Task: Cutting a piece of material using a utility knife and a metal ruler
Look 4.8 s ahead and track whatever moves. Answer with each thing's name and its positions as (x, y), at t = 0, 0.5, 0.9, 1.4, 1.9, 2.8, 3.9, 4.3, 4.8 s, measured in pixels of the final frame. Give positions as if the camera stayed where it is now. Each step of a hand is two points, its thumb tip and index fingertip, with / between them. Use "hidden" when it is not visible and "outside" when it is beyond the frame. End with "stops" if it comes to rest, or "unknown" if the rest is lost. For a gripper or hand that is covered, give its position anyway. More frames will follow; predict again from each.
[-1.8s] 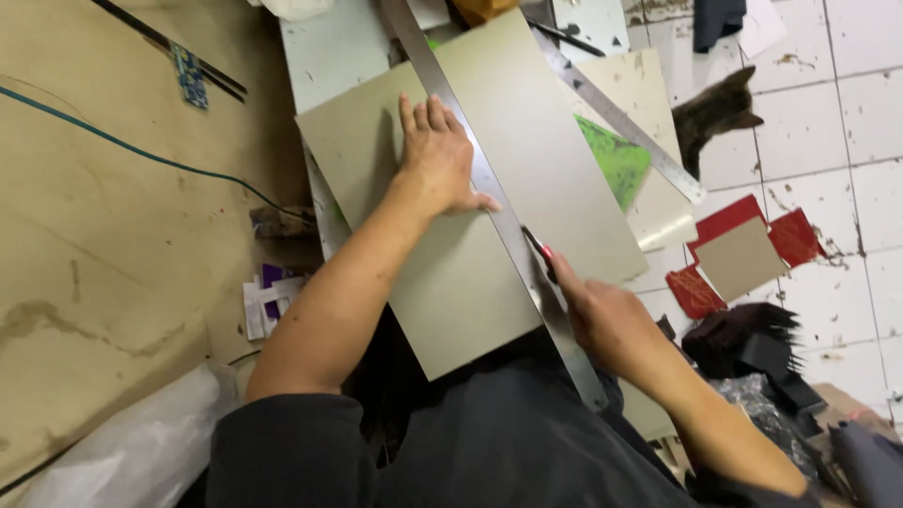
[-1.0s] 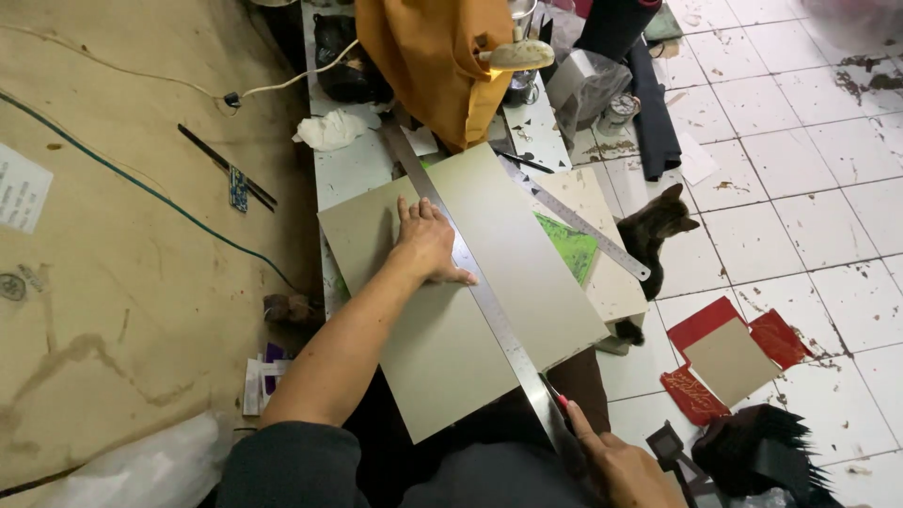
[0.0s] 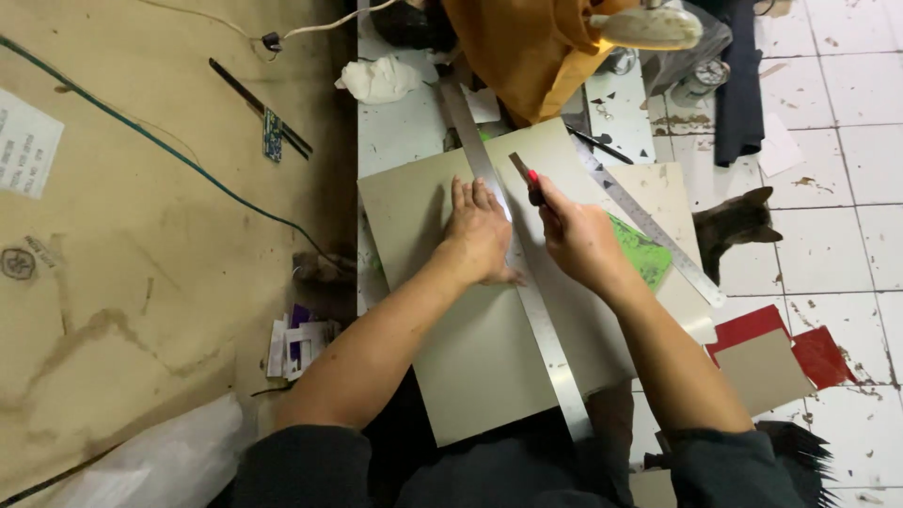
red and black utility knife: (533, 182) (501, 151) (495, 164) (560, 316) (595, 420) (615, 441) (494, 158) (567, 337) (603, 436)
left hand: (526, 285)/(492, 196) (523, 286)/(487, 208) (519, 285)/(489, 201) (526, 288)/(489, 192) (525, 287)/(488, 187) (527, 287)/(492, 196) (515, 269)/(491, 196) (525, 287)/(489, 189) (526, 284)/(484, 189)
right hand: (542, 216)/(532, 178) (511, 184)/(498, 155) (512, 197)/(500, 170) (584, 368)/(563, 310) (627, 506)/(605, 421) outside/(624, 434) (510, 197)/(498, 165) (593, 393)/(571, 329) outside/(614, 439)

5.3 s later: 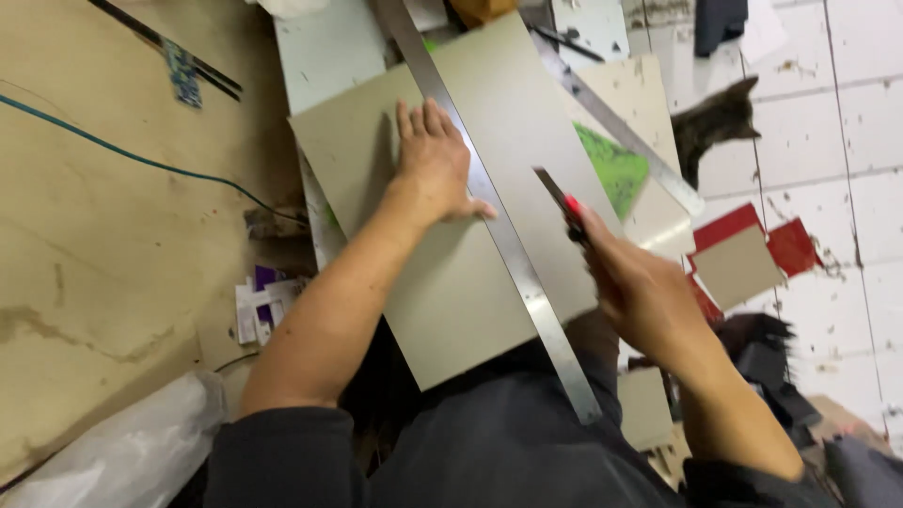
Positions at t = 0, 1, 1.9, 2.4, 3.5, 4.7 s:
red and black utility knife: (571, 210) (463, 77) (453, 70) (439, 67) (444, 53) (448, 91)
right hand: (594, 271)/(579, 206) (480, 116)/(467, 77) (472, 112)/(455, 72) (458, 98)/(439, 68) (461, 88)/(446, 55) (482, 135)/(451, 88)

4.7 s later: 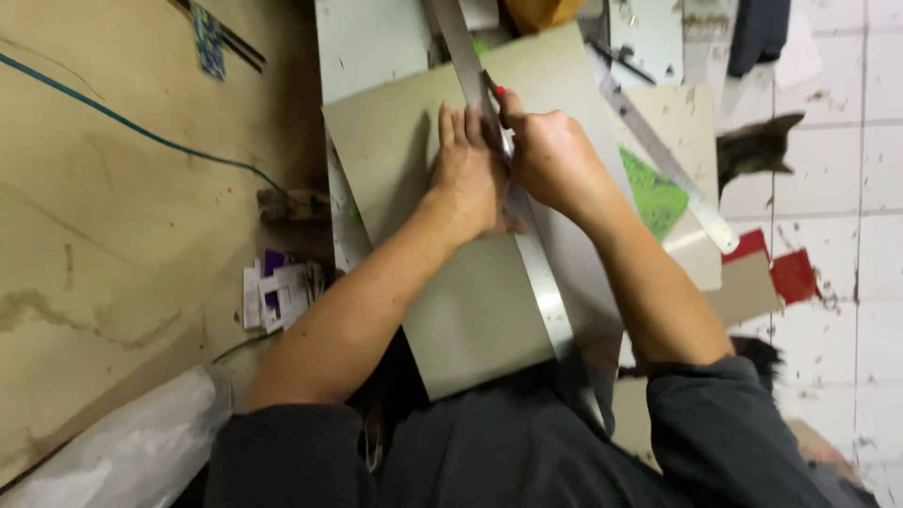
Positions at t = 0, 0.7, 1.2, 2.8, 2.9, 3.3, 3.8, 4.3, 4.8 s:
red and black utility knife: (501, 97) (599, 372) (635, 369) (591, 346) (598, 367) (608, 383) (538, 126) (492, 66) (523, 151)
left hand: (524, 232)/(495, 117) (530, 229)/(479, 139) (526, 230)/(483, 111) (530, 227)/(478, 128) (530, 226)/(476, 138) (529, 226)/(479, 111) (520, 237)/(484, 120) (528, 234)/(478, 139) (516, 226)/(482, 120)
right hand: (530, 147)/(503, 94) (619, 440)/(608, 372) (667, 439)/(644, 368) (618, 416)/(601, 344) (621, 438)/(608, 367) (642, 464)/(618, 384) (553, 171)/(538, 123) (507, 106)/(493, 67) (536, 199)/(523, 156)

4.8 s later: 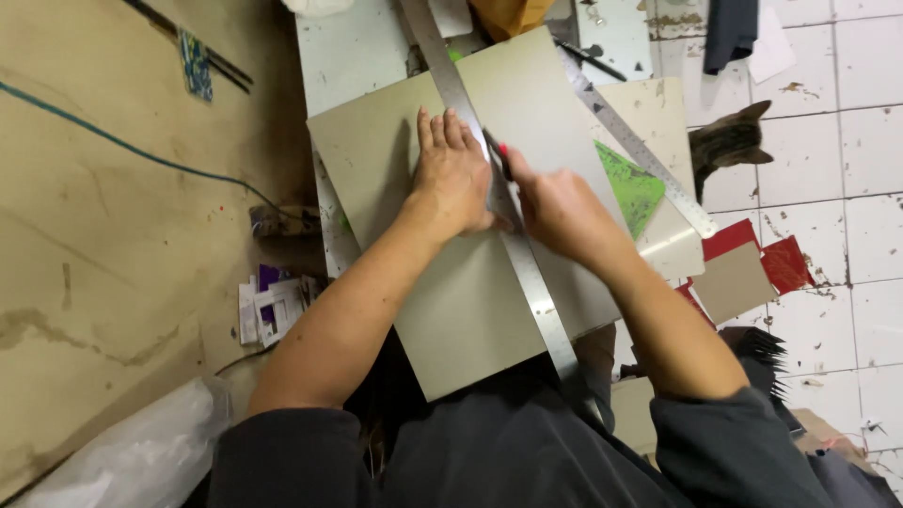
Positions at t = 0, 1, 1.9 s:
red and black utility knife: (504, 155) (592, 364) (551, 185)
right hand: (519, 200)/(504, 160) (642, 435)/(600, 358) (569, 237)/(562, 184)

